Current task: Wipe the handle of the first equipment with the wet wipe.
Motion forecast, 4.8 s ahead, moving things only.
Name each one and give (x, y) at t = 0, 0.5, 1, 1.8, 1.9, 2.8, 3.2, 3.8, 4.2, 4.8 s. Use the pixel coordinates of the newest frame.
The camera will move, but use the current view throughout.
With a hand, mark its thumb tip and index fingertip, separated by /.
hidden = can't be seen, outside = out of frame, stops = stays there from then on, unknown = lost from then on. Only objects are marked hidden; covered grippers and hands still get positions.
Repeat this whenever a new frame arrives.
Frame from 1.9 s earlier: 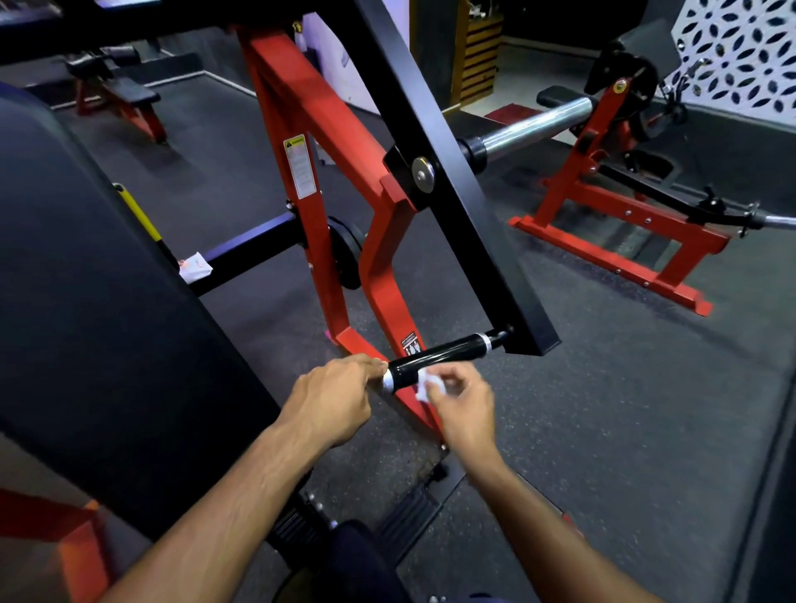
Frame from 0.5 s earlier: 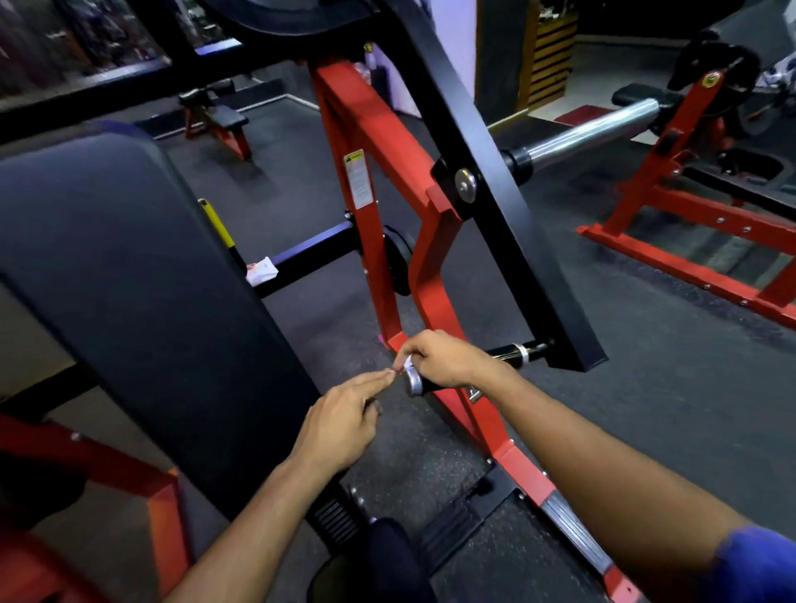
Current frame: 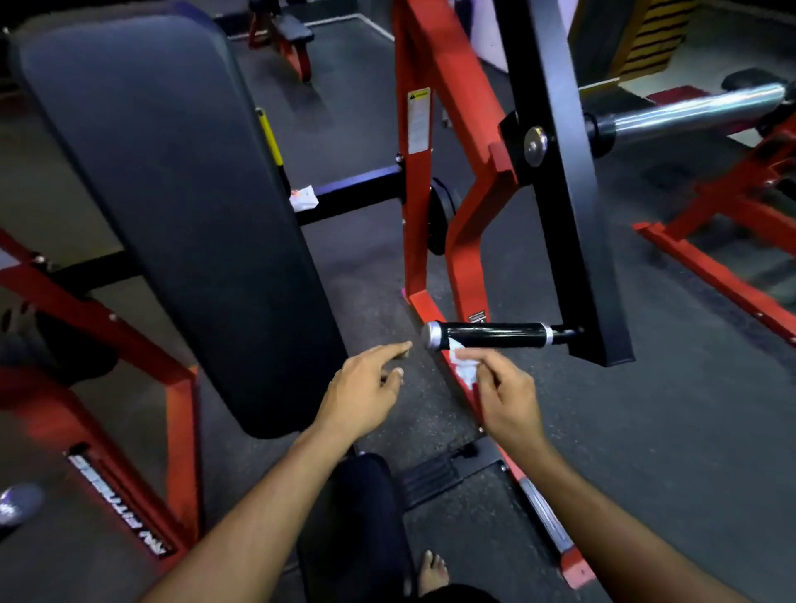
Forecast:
white wet wipe: (463, 363) (335, 402) (48, 574) outside outside outside outside outside outside outside
left hand: (394, 373)/(409, 347) (242, 439)/(258, 412) outside outside outside outside outside outside outside outside
right hand: (482, 365)/(459, 355) (352, 396)/(339, 386) (60, 575)/(18, 587) outside outside outside outside outside outside outside

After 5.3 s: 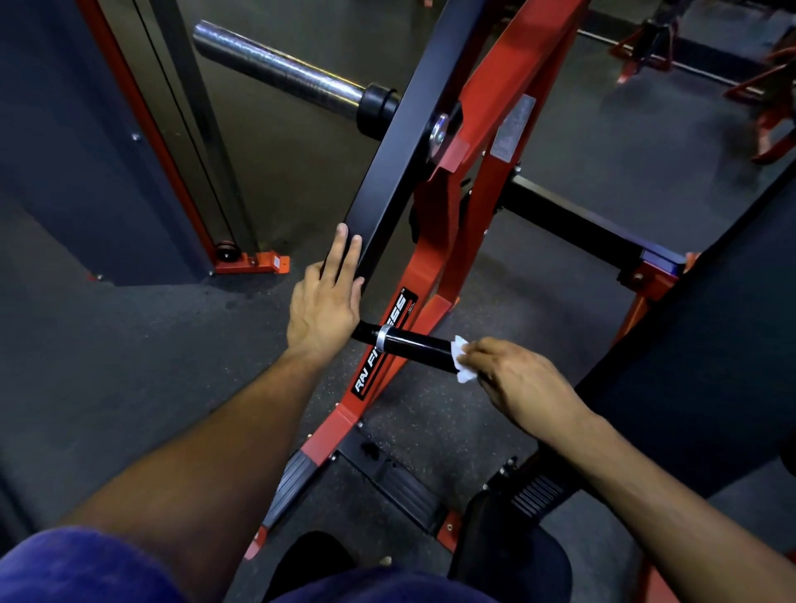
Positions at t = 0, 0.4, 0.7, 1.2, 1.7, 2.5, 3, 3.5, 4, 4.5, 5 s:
white wet wipe: (463, 359) (378, 355) (424, 376) (498, 355) (491, 351) (486, 391) (457, 383) (397, 365) (502, 350) (490, 350) (392, 323)
right hand: (481, 374)/(461, 365) (397, 357)/(387, 357) (447, 376)/(434, 373) (506, 356)/(494, 356) (496, 360)/(479, 364) (489, 395)/(479, 384) (458, 383)/(448, 373) (401, 359)/(400, 350) (522, 354)/(490, 349) (493, 355)/(472, 344) (405, 344)/(389, 314)

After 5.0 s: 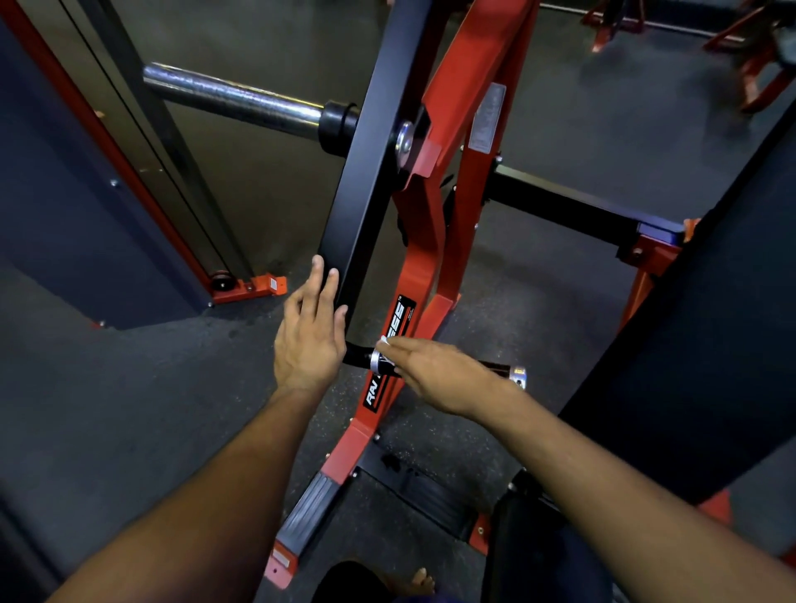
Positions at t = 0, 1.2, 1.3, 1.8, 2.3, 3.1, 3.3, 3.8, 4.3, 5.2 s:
white wet wipe: (383, 344) (490, 370) (507, 370) (511, 402) (466, 396) (507, 401) (539, 397) (383, 348) (517, 365) outside
left hand: (341, 307)/(329, 271) (338, 310)/(328, 274) (338, 311)/(328, 275) (337, 313)/(328, 275) (338, 314)/(328, 274) (335, 325)/(330, 276) (337, 337)/(333, 278) (332, 345)/(333, 280) (339, 358)/(365, 298) outside
right hand: (399, 365)/(379, 335) (502, 391)/(487, 386) (519, 381)/(508, 375) (517, 412)/(504, 401) (461, 391)/(463, 377) (511, 404)/(518, 392) (533, 401)/(529, 385) (387, 378)/(380, 360) (526, 381)/(524, 387) outside

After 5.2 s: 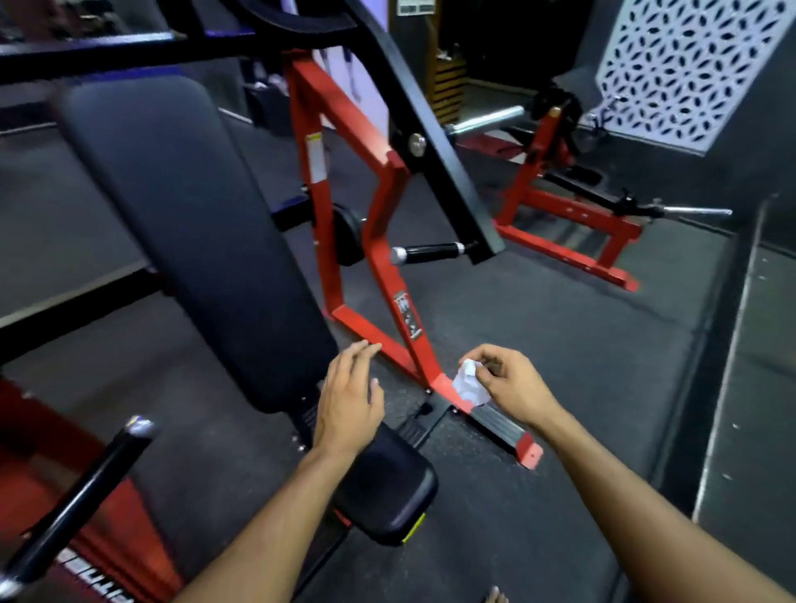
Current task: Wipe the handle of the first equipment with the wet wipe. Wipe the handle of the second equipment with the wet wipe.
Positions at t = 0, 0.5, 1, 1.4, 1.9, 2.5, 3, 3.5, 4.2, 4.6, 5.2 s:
white wet wipe: (470, 384) (634, 317) (672, 242) (706, 216) (749, 182) (750, 158) (774, 162) (747, 148) (712, 128) (713, 116) (694, 99)
left hand: (371, 383)/(373, 347) (559, 299)/(560, 281) (588, 235)/(589, 226) (639, 200)/(644, 191) (686, 170)/(691, 162) (695, 158)/(697, 157) (726, 161)/(727, 160) (710, 157)/(708, 156) (691, 138)/(686, 138) (701, 121)/(694, 123) (671, 112)/(666, 113)
right hand: (473, 369)/(462, 373) (640, 304)/(633, 305) (672, 233)/(665, 240) (709, 209)/(706, 208) (752, 177)/(750, 176) (754, 157)/(751, 151) (775, 165)/(773, 158) (748, 147)/(744, 146) (714, 127)/(710, 126) (712, 118)/(713, 113) (694, 100)/(694, 98)

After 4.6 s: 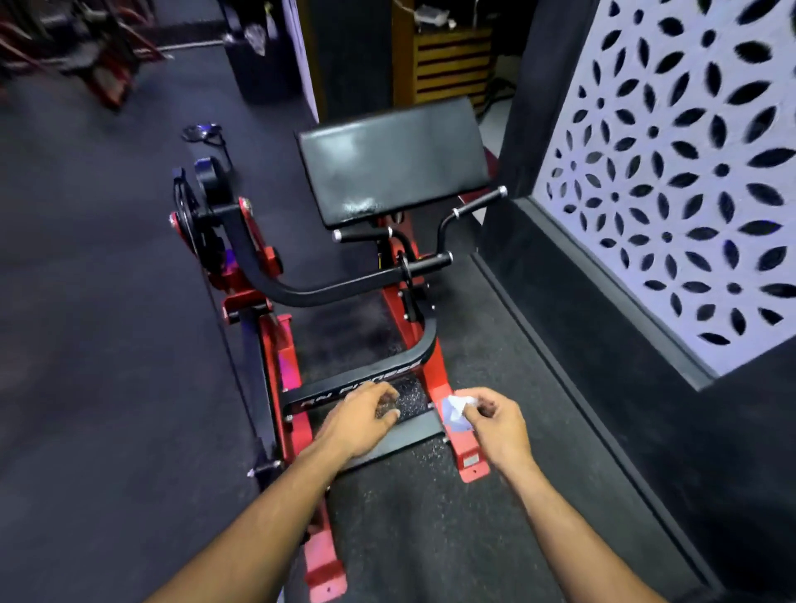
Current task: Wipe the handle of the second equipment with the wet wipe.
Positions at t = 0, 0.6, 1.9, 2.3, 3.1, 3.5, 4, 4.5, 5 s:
white wet wipe: (458, 412) (525, 301) (492, 194) (484, 196) (477, 199) (500, 196) (492, 200) (484, 202) (475, 206)
left hand: (398, 413)/(396, 401) (450, 311)/(448, 305) (459, 223)/(455, 221) (471, 215)/(455, 213) (470, 213)/(455, 215) (470, 212)/(453, 218) (470, 214)/(454, 216) (459, 211)/(455, 211) (449, 219)/(447, 223)
right hand: (461, 412)/(453, 403) (527, 304)/(524, 298) (501, 195)/(496, 194) (494, 195)/(488, 194) (490, 198)/(484, 198) (507, 199)/(499, 196) (496, 210)/(489, 201) (493, 208)/(490, 200) (482, 215)/(479, 207)

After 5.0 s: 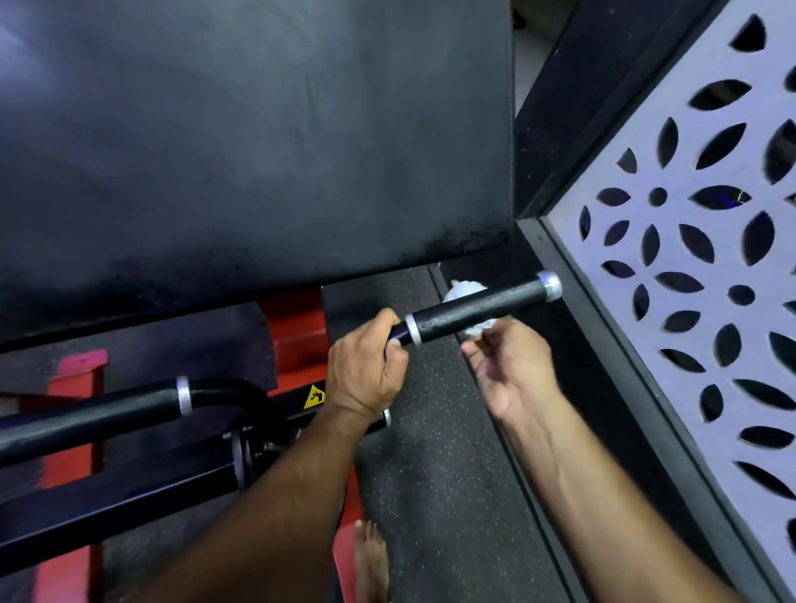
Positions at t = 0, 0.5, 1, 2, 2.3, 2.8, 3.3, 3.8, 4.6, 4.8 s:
white wet wipe: (468, 303) (427, 319) (545, 331) (529, 280) (420, 314) (490, 287) (444, 303) (535, 288) (524, 300) (489, 307)
left hand: (393, 337)/(389, 335) (377, 328)/(379, 344) (387, 361)/(370, 352) (384, 367)/(361, 344) stops
right hand: (483, 329)/(481, 315) (438, 351)/(439, 342) (556, 348)/(553, 322) (515, 309)/(512, 273) (425, 341)/(408, 306) (487, 302)/(483, 287) (455, 296)/(466, 306) (539, 293)/(525, 278) (520, 314)/(533, 308) (485, 327)/(495, 316)

